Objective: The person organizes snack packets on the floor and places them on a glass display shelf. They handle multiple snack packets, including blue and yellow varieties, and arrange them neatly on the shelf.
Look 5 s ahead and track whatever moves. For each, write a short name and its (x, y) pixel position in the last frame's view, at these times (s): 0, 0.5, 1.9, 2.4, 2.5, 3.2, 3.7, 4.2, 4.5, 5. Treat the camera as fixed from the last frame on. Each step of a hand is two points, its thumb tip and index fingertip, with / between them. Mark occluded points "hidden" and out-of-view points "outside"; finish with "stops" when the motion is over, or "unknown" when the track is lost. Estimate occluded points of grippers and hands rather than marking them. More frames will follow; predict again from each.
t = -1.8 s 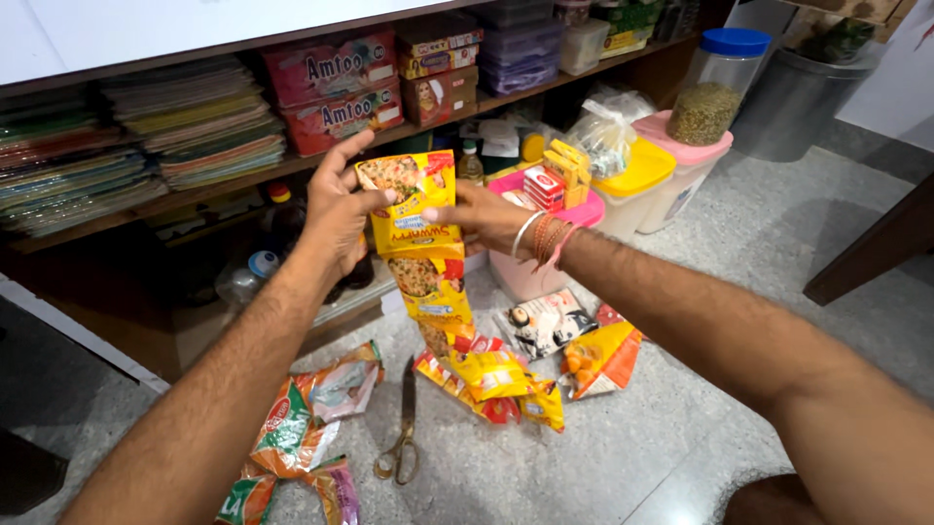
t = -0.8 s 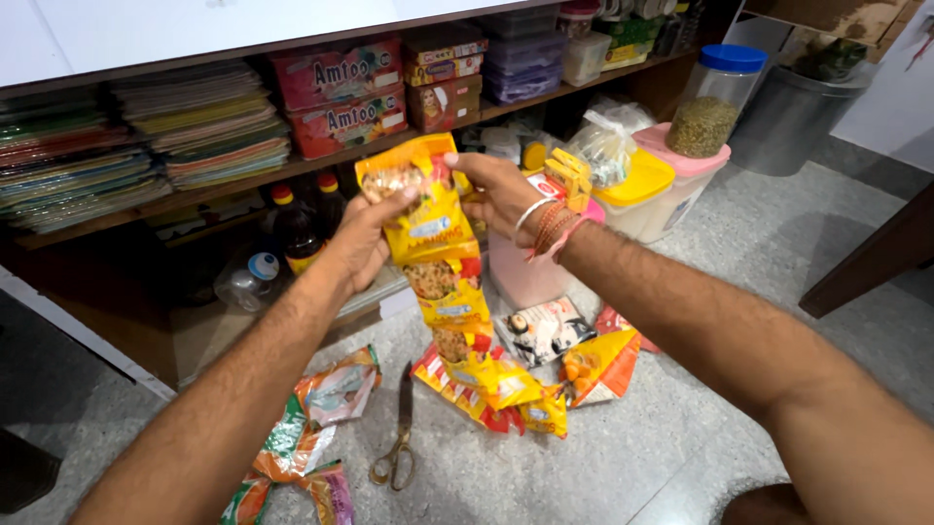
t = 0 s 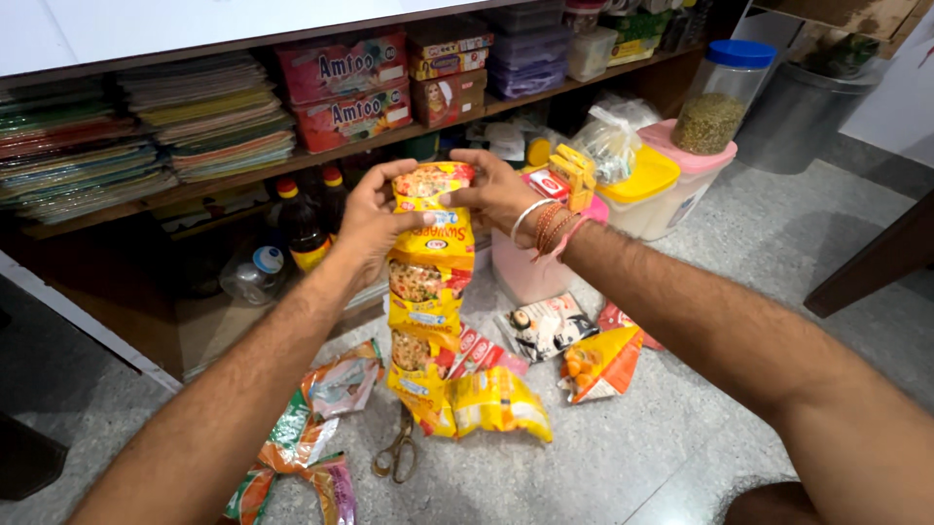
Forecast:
strip of yellow noodle packets: (428, 306) (431, 304) (426, 299) (411, 278) (415, 278) (433, 271) (437, 242) (453, 210) (451, 212) (418, 221)
left hand: (431, 220)/(414, 163) (424, 229)/(417, 193) (394, 177)/(390, 170) (376, 147)/(372, 150) (373, 139)/(369, 142) (358, 155)/(395, 149) (347, 128)/(389, 116) (451, 249)/(467, 237) (434, 221)/(453, 223) (399, 162)/(419, 152)
right hand: (445, 199)/(451, 160) (456, 181)/(477, 152) (445, 178)/(423, 191) (387, 234)/(434, 175) (392, 219)/(434, 169) (402, 195)/(430, 144) (388, 157)/(424, 99) (416, 126)/(442, 46) (432, 134)/(453, 48) (437, 162)/(412, 75)

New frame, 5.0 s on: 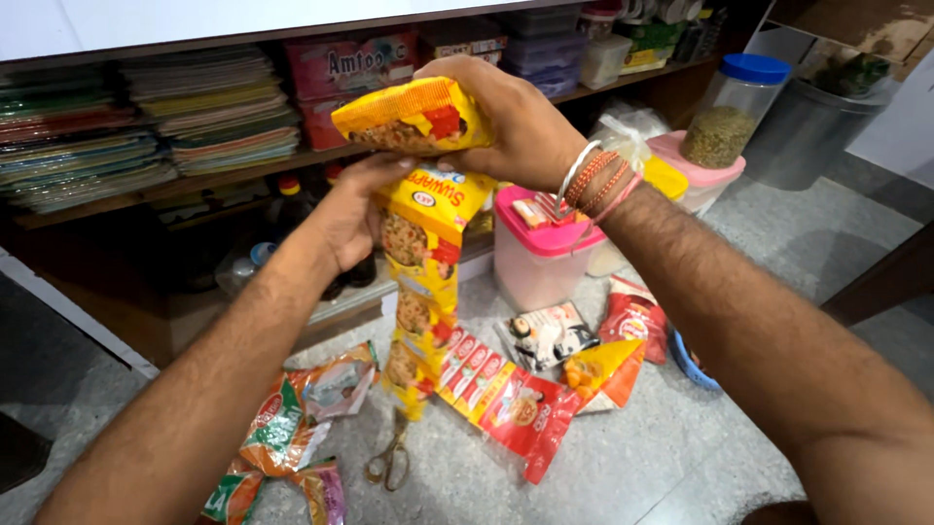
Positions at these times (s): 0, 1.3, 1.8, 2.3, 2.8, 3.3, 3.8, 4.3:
strip of yellow noodle packets: (425, 226) (417, 206) (432, 210) (446, 179) (440, 192) (442, 181) (432, 189) (423, 182)
left hand: (407, 163)/(428, 154) (382, 131)/(403, 104) (409, 168)/(413, 127) (418, 190)/(410, 141) (404, 163)/(401, 132) (394, 144)/(388, 123) (392, 131)/(390, 128) (383, 137)/(398, 148)
right hand: (447, 166)/(427, 74) (440, 191)/(448, 63) (439, 168)/(472, 64) (468, 100)/(513, 58) (473, 117)/(475, 87) (466, 116)/(465, 95) (469, 93)/(450, 95) (418, 136)/(455, 86)

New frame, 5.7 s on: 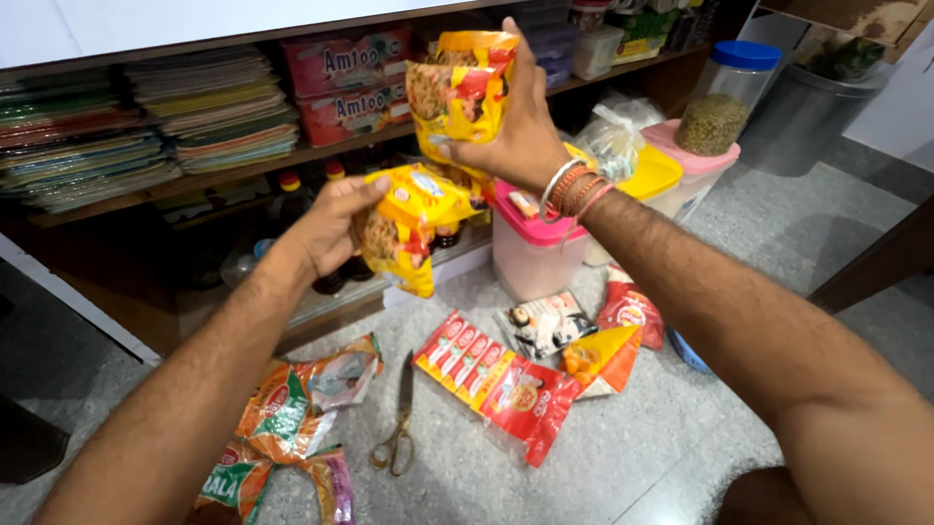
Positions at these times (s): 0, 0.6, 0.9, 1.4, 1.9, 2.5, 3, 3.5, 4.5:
strip of yellow noodle packets: (438, 160) (434, 173) (431, 181) (437, 224) (431, 258) (428, 289) (408, 302) (410, 298) (420, 289)
left hand: (385, 183)/(410, 190) (394, 169)/(401, 133) (390, 155)/(391, 148) (388, 196)/(396, 211) (384, 237)/(396, 255) (412, 288)/(414, 289) (386, 293)/(387, 292) (396, 298)/(399, 295) (397, 299)/(399, 286)
right hand: (449, 156)/(516, 23) (460, 157)/(479, 112) (452, 161)/(465, 135) (441, 211)/(445, 230) (426, 245)/(449, 244) (416, 283)/(458, 251) (404, 302)/(434, 259) (424, 289)/(444, 270) (446, 301)/(446, 257)

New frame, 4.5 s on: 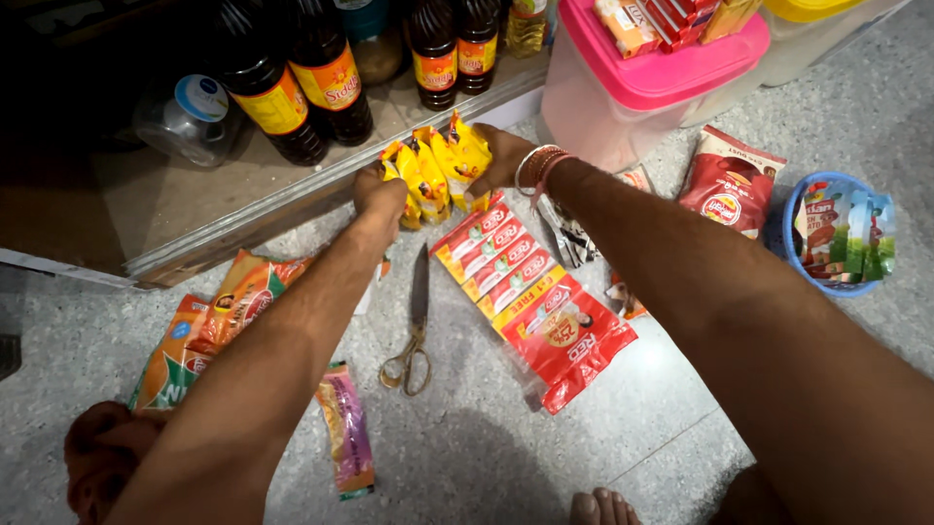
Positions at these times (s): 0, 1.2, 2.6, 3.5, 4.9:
strip of yellow noodle packets: (435, 172) (439, 169) (462, 211) (466, 223) (534, 451)
yellow besan packet: (628, 302) (628, 302) (628, 302) (628, 302) (442, 102)
left hand: (403, 185)/(405, 166) (433, 210)/(425, 191) (424, 240)/(402, 190) (434, 258)/(422, 223) (437, 90)/(476, 76)
right hand: (472, 194)/(472, 125) (485, 209)/(482, 121) (588, 257)/(570, 212) (726, 268)/(734, 247) (489, 284)/(497, 259)

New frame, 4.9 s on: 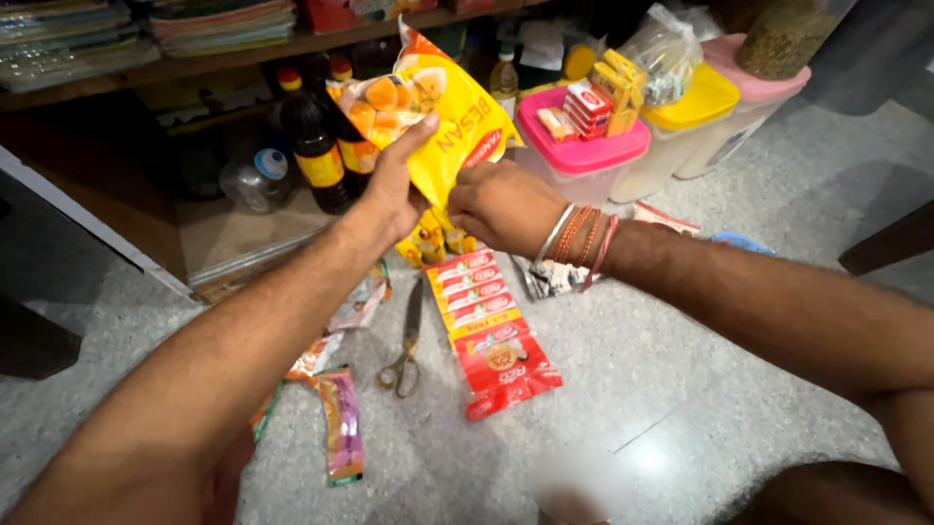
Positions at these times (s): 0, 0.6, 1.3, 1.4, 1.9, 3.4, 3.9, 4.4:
yellow besan packet: (430, 117) (449, 152) (462, 153) (464, 153) (467, 169) (477, 162) (487, 247) (502, 266)
left hand: (429, 120)/(453, 120) (435, 138)/(456, 133) (439, 116)/(452, 118) (439, 116)/(452, 120) (441, 125)/(444, 112) (384, 181)/(393, 182) (462, 259)/(479, 231) (486, 268)/(497, 248)
right hand: (455, 225)/(459, 211) (470, 120)/(463, 108) (494, 92)/(482, 129) (498, 90)/(484, 125) (489, 102)/(477, 115) (498, 123)/(509, 129) (469, 187)/(472, 197) (536, 127)/(550, 164)

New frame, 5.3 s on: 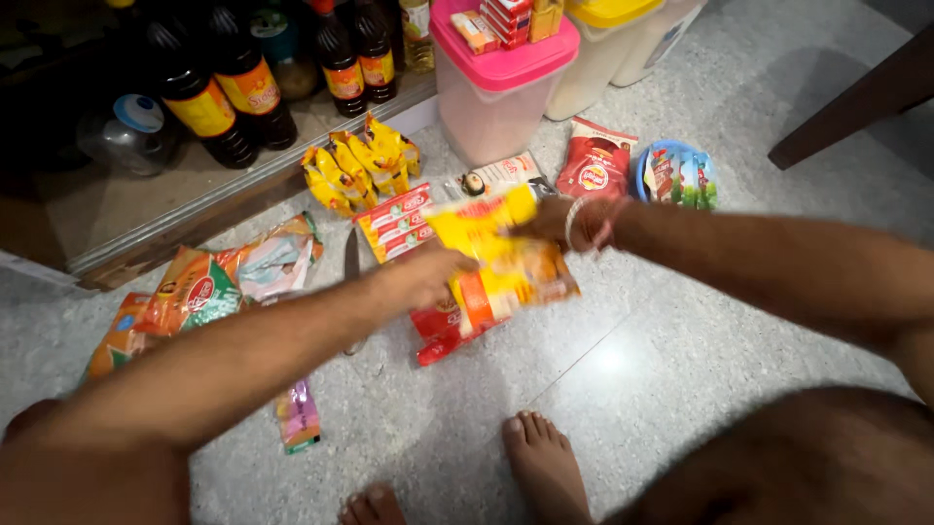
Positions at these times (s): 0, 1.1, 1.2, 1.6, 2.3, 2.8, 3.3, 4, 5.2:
yellow besan packet: (501, 255) (538, 265) stops
white and black food packet: (498, 179) (498, 179) (498, 179) (491, 172) (486, 159) (413, 170) (322, 138) (336, 161) (289, 127)
left hand: (479, 261)/(483, 241) (523, 272)/(518, 267) (521, 262)/(516, 259) (477, 215)/(475, 217) (436, 192)/(437, 189) (385, 185)/(363, 167) (342, 143)/(344, 124) (335, 108)/(342, 98) (290, 71)/(293, 67)
right hand: (505, 237)/(514, 234) (539, 269)/(539, 269) (540, 229)/(537, 227) (562, 197)/(562, 191) (529, 138)/(538, 137) (442, 108)/(453, 104) (389, 31)/(398, 34) (370, 107)/(364, 126) (360, 163)/(347, 151)

